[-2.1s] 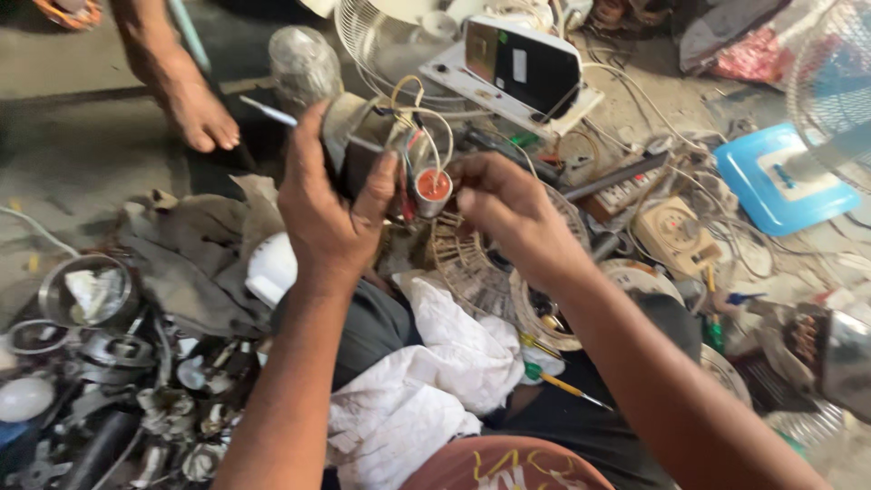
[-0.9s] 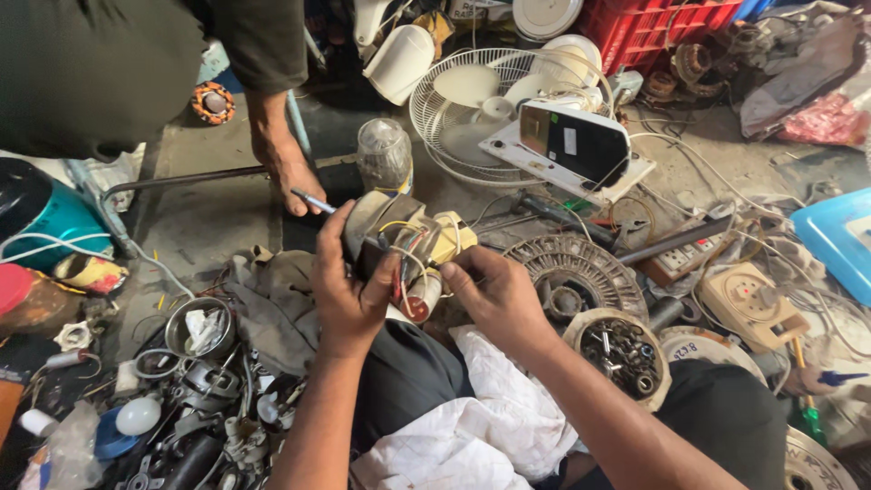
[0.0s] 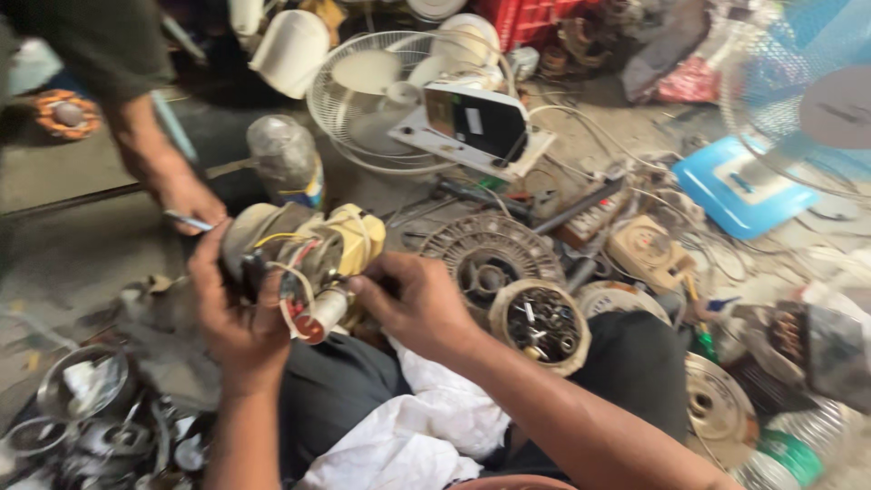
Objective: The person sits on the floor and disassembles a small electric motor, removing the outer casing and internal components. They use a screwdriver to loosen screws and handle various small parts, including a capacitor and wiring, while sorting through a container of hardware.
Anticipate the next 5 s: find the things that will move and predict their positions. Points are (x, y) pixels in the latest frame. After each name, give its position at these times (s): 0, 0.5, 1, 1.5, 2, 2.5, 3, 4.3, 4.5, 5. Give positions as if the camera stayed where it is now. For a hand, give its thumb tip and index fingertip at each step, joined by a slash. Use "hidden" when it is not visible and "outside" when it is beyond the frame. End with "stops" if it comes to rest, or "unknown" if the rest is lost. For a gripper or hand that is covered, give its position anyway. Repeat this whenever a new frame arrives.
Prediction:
small electric motor with shaft and capacitor: (293, 256) (301, 257) (379, 278) (411, 288) (405, 303) (390, 321) (390, 316) (447, 306) (450, 310) (453, 313)
round grey metal motor end cover: (248, 241) (257, 241) (349, 259) (387, 268) (387, 268) (383, 293) (386, 286) (414, 280) stops
left hand: (280, 268)/(227, 227) (294, 271)/(237, 227) (397, 296)/(326, 235) (358, 293)/(296, 239) (381, 293)/(368, 240) (352, 313)/(344, 260) (365, 298)/(359, 259) (439, 309)/(421, 255) (440, 308)/(426, 258) (428, 296)/(420, 251)
right hand: (353, 286)/(366, 285) (361, 285)/(370, 288) (417, 227)/(378, 254) (442, 250)/(409, 278) (435, 270)/(402, 283) (411, 285)/(381, 277) (428, 282)/(390, 287) (490, 269)/(463, 273) (490, 266)/(460, 272) (495, 274)/(460, 277)

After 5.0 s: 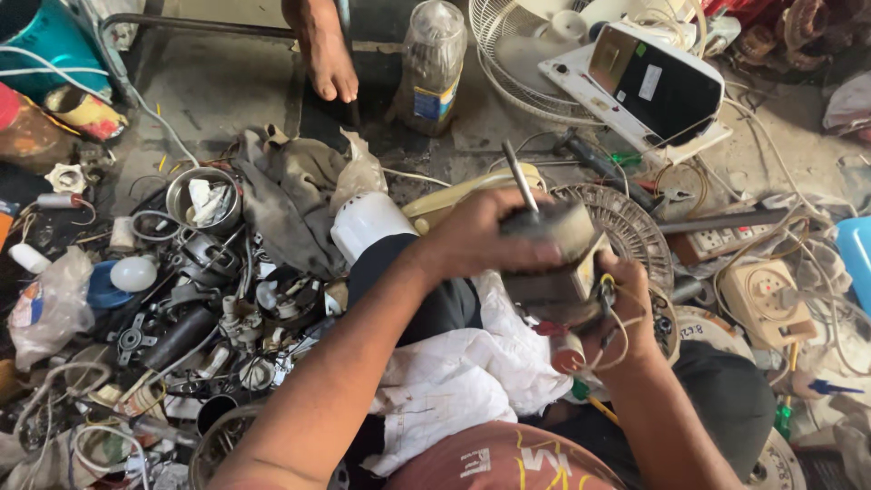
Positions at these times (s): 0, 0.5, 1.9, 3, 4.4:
small electric motor with shaft and capacitor: (553, 276) (548, 285) (548, 263) (531, 273) (565, 289)
round grey metal motor end cover: (547, 231) (525, 191) (611, 145) (638, 142) (638, 142)
left hand: (547, 250)/(547, 201) (522, 217)/(525, 176) (583, 136)/(575, 137) (526, 308)/(541, 233) (564, 320)/(569, 245)
right hand: (610, 255)/(568, 244) (598, 287)/(560, 250) (540, 289)/(579, 250) (528, 330)/(562, 257) (575, 302)/(582, 280)

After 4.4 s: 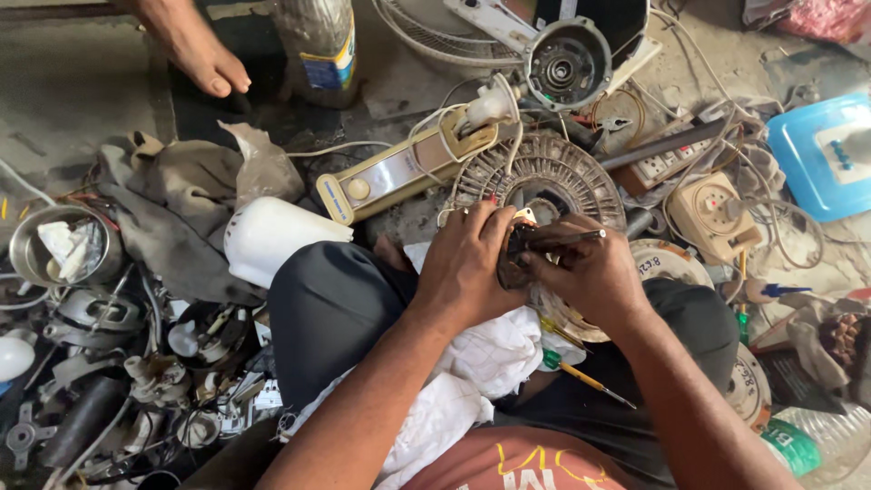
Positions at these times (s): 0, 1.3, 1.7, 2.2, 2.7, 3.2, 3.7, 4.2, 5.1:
small electric motor with shaft and capacitor: (517, 253) (502, 253) stops
left hand: (522, 286)/(513, 206) (505, 285)/(497, 212) stops
right hand: (530, 264)/(533, 239) (648, 311)/(654, 290) (603, 301)/(603, 286) (604, 297)/(607, 289) (624, 304)/(626, 298) (610, 293)/(610, 282) (562, 264)/(575, 251) (587, 306)/(602, 288) (602, 300)/(600, 291)

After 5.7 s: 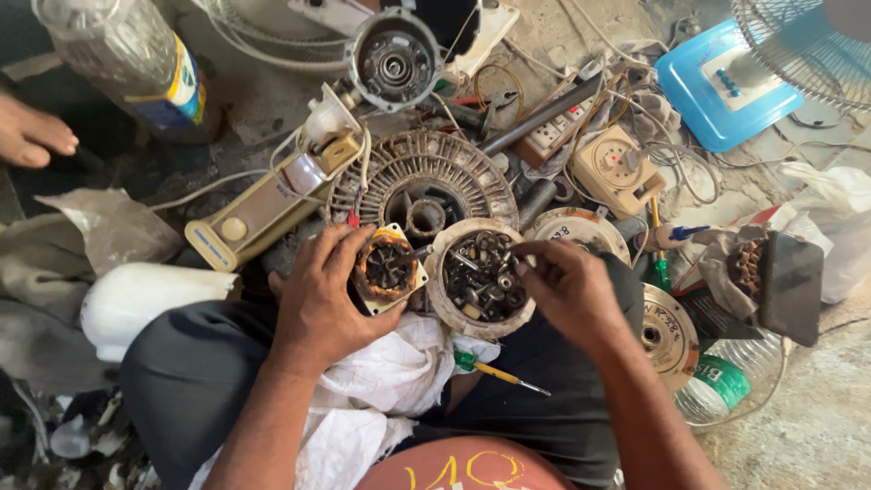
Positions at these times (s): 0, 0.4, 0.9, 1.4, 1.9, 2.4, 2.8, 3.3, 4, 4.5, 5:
right hand: (525, 274)/(519, 255) (828, 192)/(822, 205) (491, 251)/(499, 232) (482, 288)/(481, 275) (530, 249)/(531, 239) (519, 247)/(519, 241) (542, 244)/(541, 248) (509, 260)/(511, 252) (569, 267)/(580, 271) (527, 253)/(538, 250) (500, 248)/(495, 236)

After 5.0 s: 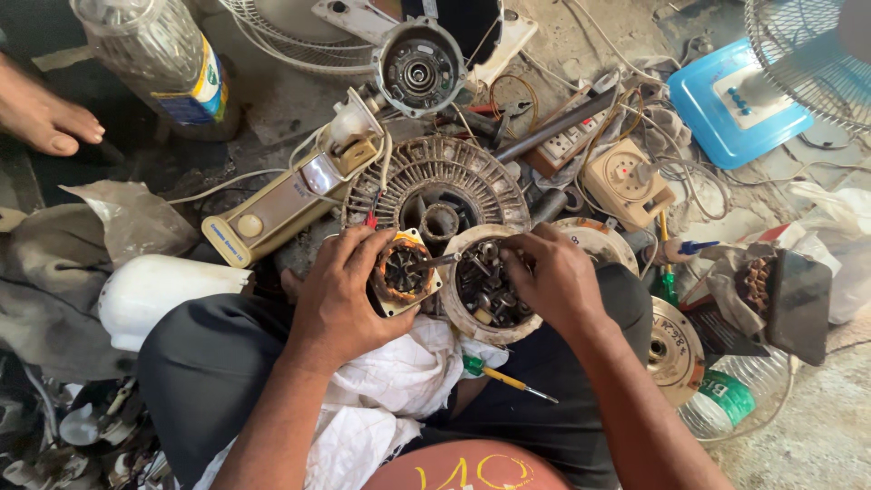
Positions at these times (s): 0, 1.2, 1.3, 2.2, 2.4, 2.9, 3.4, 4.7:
right hand: (511, 255)/(505, 243) (532, 264)/(517, 246) (530, 267)/(510, 251) (520, 272)/(513, 260) (509, 275)/(511, 261) (512, 258)/(513, 242) (522, 280)/(517, 263) (541, 292)/(537, 265)

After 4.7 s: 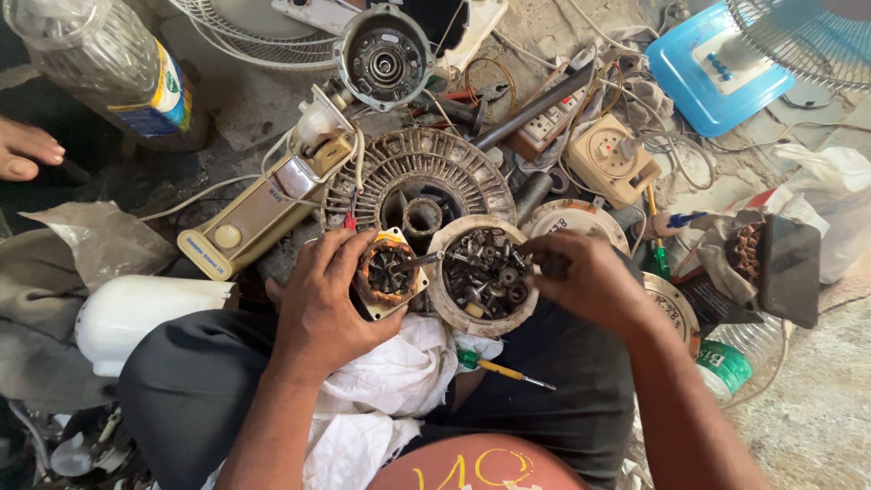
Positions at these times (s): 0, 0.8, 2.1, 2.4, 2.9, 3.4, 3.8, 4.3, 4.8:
right hand: (532, 277)/(526, 250) (518, 239)/(519, 227) (523, 275)/(496, 250) (554, 242)/(550, 224) (523, 246)/(529, 237) (544, 242)/(530, 226) (548, 254)/(513, 244) (547, 254)/(517, 239) (538, 269)/(513, 244)

